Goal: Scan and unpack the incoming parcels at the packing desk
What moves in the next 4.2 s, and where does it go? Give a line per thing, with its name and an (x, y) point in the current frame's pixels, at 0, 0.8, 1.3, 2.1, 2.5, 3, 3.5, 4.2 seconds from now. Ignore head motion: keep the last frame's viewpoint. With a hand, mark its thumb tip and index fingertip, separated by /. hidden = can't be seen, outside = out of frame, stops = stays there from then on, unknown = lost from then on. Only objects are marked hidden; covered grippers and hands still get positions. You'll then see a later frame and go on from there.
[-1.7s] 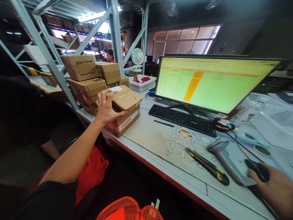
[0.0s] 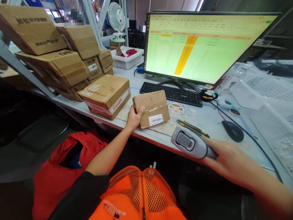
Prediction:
small flat cardboard parcel with white label: (152, 109) (148, 109) (147, 110) (151, 116) (152, 117) (148, 112) (148, 116) (148, 116)
yellow and black utility knife: (193, 128) (193, 128) (193, 128) (191, 125) (189, 115) (176, 111) (169, 118) (170, 115)
left hand: (144, 105)/(140, 105) (140, 108)/(138, 107) (139, 108)/(137, 106) (143, 127)/(149, 120) (140, 125)/(144, 119) (143, 111)/(142, 100) (144, 107)/(145, 102) (144, 107)/(145, 103)

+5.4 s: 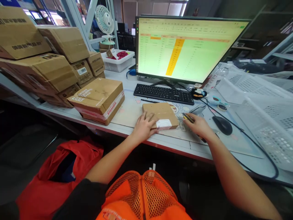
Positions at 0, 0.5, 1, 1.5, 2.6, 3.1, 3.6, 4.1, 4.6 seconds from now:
small flat cardboard parcel with white label: (160, 116) (148, 117) (147, 117) (144, 120) (146, 118) (146, 118) (148, 114) (145, 122) (145, 121)
yellow and black utility knife: (190, 120) (170, 118) (170, 130) (157, 104) (191, 126) stops
left hand: (156, 130)/(157, 117) (149, 131)/(147, 119) (151, 130)/(148, 120) (150, 130)/(147, 122) (151, 130)/(148, 122) (150, 130)/(148, 122) (155, 118)/(147, 115) (149, 134)/(144, 139) (140, 113)/(142, 113)
right hand: (183, 119)/(183, 114) (164, 119)/(163, 115) (167, 130)/(166, 124) (139, 111)/(137, 111) (146, 114)/(146, 110) (148, 107)/(145, 105) (147, 95)/(149, 94) (149, 95)/(150, 94) (143, 120)/(143, 122)

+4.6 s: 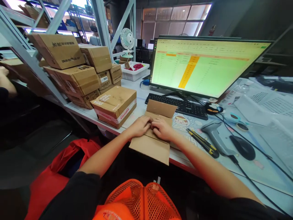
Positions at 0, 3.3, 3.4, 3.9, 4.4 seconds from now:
grey handheld barcode scanner: (216, 137) (216, 137) (216, 137) (213, 129) (178, 138)
pink and cream product box: hidden (154, 120) (153, 119) (158, 139) (157, 139)
left hand: (150, 122)/(152, 122) (153, 127)/(148, 120) (149, 127)/(144, 120) (146, 134)/(149, 130) (147, 135)/(148, 123)
right hand: (153, 128)/(152, 131) (228, 148)/(231, 142) (223, 144)/(227, 139) (210, 134)/(215, 135) (184, 149)/(184, 148)

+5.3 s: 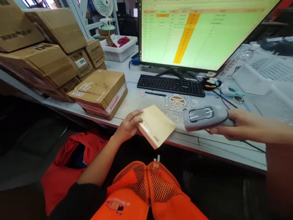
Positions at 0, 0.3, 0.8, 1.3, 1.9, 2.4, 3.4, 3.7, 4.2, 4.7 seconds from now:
grey handheld barcode scanner: (207, 117) (192, 130) (210, 104) (216, 106) (220, 114) stops
pink and cream product box: (155, 126) (155, 126) (147, 121) (141, 119) (143, 117) (142, 117) (148, 115) (143, 115) stops
left hand: (135, 124)/(142, 122) (136, 123)/(143, 124) (129, 118)/(136, 114) (124, 115)/(130, 109) (140, 130)/(134, 116) (140, 131)/(134, 116) (145, 128)/(150, 115) (165, 133)/(165, 122) (163, 129)/(162, 124) (163, 129)/(162, 124)
right hand: (208, 127)/(203, 122) (198, 143)/(191, 137) (208, 109)/(211, 109) (217, 105)/(223, 102) (167, 119)/(163, 109) (160, 127)/(158, 115) (244, 114)/(245, 108) (233, 118)/(236, 110) stops

